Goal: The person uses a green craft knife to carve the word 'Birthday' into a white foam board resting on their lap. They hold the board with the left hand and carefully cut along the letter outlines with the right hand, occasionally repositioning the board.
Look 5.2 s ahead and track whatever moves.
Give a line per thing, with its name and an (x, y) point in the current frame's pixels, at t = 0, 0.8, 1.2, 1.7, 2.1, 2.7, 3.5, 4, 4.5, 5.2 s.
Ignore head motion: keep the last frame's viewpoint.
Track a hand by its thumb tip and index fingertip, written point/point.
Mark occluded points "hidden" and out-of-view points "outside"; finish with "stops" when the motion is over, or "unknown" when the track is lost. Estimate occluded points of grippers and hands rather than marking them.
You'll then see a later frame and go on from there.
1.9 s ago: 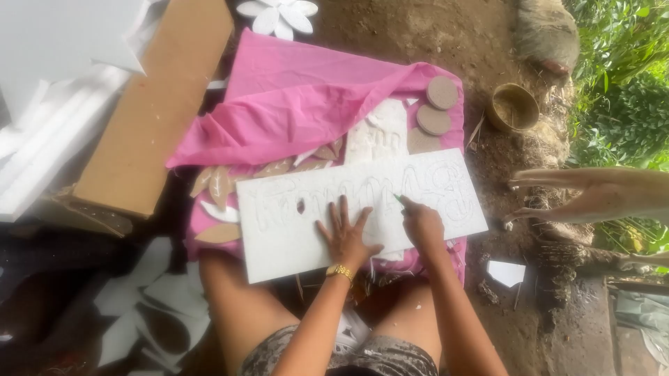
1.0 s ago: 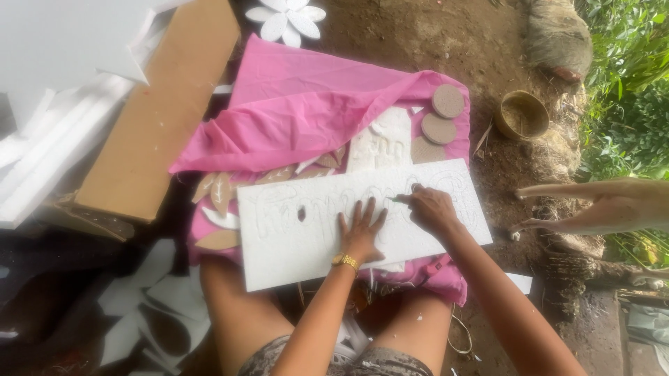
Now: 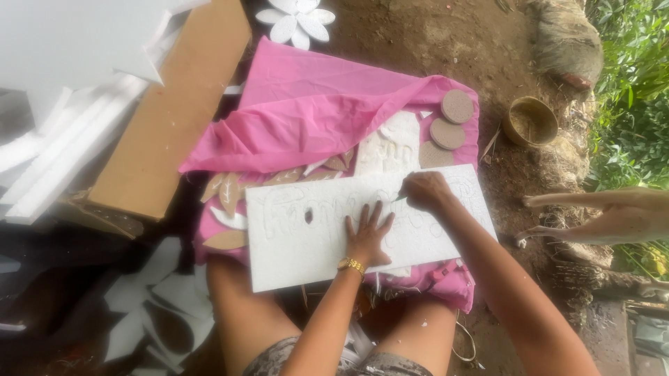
green craft knife: (403, 193) (402, 194) (412, 198) (403, 206) (401, 207) (400, 220) (400, 228) (414, 228) (413, 219) (413, 215)
right hand: (414, 195)/(406, 197) (409, 196)/(408, 199) (416, 208)/(416, 210) (408, 220)/(407, 220) (409, 218)/(408, 223) (403, 236)/(403, 230) (405, 252)/(402, 233) (423, 242)/(408, 223) (425, 230)/(408, 222) (419, 221)/(411, 219)

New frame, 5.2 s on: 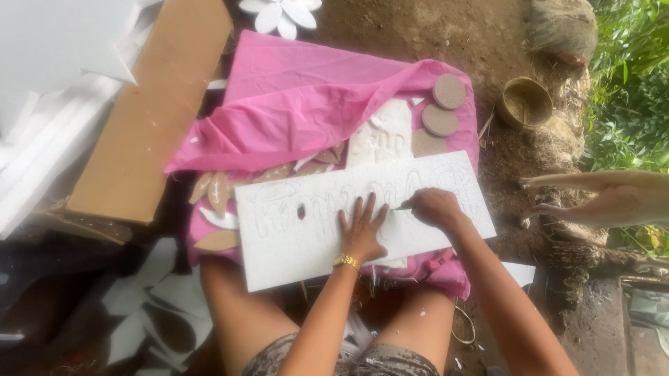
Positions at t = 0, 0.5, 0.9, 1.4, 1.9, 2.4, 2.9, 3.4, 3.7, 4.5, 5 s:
green craft knife: (407, 206) (408, 204) (412, 203) (412, 206) (413, 204) (410, 200) (407, 200) (410, 190) (404, 192) (392, 179) (396, 177)
right hand: (413, 211)/(404, 209) (412, 212)/(407, 209) (412, 210)/(409, 206) (412, 213)/(412, 209) (421, 211)/(411, 211) (421, 207)/(416, 206) (420, 200)/(416, 200) (412, 199)/(404, 188) (413, 204)/(402, 195) (401, 171)/(400, 178) (406, 170)/(407, 178)

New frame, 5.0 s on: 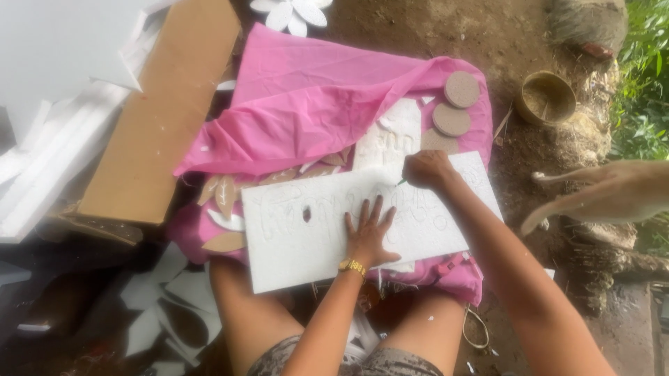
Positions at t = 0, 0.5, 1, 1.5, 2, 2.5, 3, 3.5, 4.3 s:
green craft knife: (405, 179) (410, 182) (414, 183) (413, 190) (410, 198) (407, 205) (407, 211) (439, 223) (421, 223)
right hand: (416, 171)/(416, 179) (415, 182)/(419, 186) (420, 187)/(420, 187) (421, 198)/(417, 197) (418, 210)/(412, 207) (410, 220)/(409, 218) (407, 227)/(409, 222) (437, 239)/(438, 230) (421, 237)/(421, 221)

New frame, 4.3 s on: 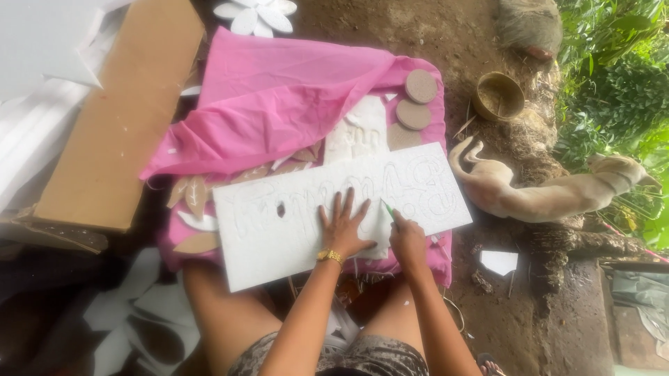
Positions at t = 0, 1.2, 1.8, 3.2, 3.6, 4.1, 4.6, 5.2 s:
white foam board with lettering: (341, 217) (341, 217) (341, 216) (343, 216) (343, 215) (341, 215) (322, 216) (321, 216)
green craft knife: (391, 211) (398, 216) (402, 213) (405, 197) (403, 193) (401, 193) (386, 195) (387, 199)
left hand: (376, 244)/(369, 201) (375, 243)/(368, 199) (374, 243)/(368, 198) (374, 244)/(368, 199) (374, 243)/(368, 198) (391, 221)/(383, 184) (378, 218)/(367, 181) (378, 218)/(368, 181)
right hand: (392, 224)/(391, 210) (407, 231)/(397, 216) (413, 226)/(403, 214) (411, 206)/(410, 203) (407, 201)/(407, 200) (403, 203)/(402, 201) (391, 202)/(392, 201) (394, 207)/(389, 206)

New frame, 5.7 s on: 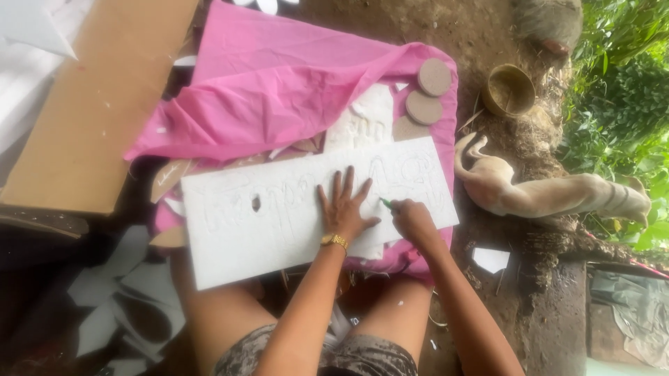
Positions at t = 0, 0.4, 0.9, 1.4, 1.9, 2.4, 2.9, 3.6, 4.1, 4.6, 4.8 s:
green craft knife: (388, 205) (387, 208) (384, 213) (380, 217) (393, 211) (381, 186) (377, 185) (376, 195) (376, 204) (390, 194) (386, 182)
left hand: (378, 219)/(370, 179) (378, 218)/(370, 179) (380, 217)/(370, 179) (388, 215)/(369, 181) (379, 219)/(361, 174) stops
right hand: (392, 217)/(384, 215) (390, 217)/(386, 219) (390, 215)/(387, 222) (387, 223)/(383, 230) (396, 215)/(394, 218) (378, 199)/(379, 190) (375, 198)/(377, 190) (374, 213)/(374, 201) (372, 218)/(373, 204) (389, 204)/(385, 192) (389, 194)/(386, 179)

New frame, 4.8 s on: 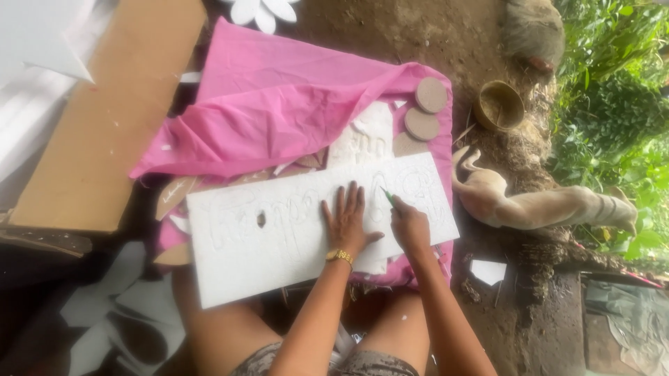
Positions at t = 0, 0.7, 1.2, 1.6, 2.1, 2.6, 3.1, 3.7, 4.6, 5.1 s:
white foam board with lettering: (322, 230) (323, 230) (322, 229) (323, 230) (324, 228) (323, 228) (323, 227) (323, 229) (351, 238) (487, 211)
green craft knife: (389, 196) (381, 193) (379, 200) (387, 193) (385, 196) (385, 203) (388, 212) (392, 218) (439, 257) (637, 185)
left hand: (382, 234)/(362, 187) (378, 234)/(363, 187) (378, 234)/(364, 187) (382, 235)/(363, 188) (381, 234)/(363, 187) (384, 233)/(363, 187) (386, 232)/(363, 186) (384, 235)/(363, 187) (369, 191)/(351, 172) (418, 216)/(410, 206)
right hand: (393, 208)/(389, 194) (382, 204)/(381, 202) (378, 212)/(379, 210) (387, 205)/(386, 193) (387, 210)/(385, 193) (386, 215)/(384, 201) (387, 225)/(384, 209) (399, 234)/(393, 218) (439, 252)/(439, 255) (633, 187)/(609, 180)

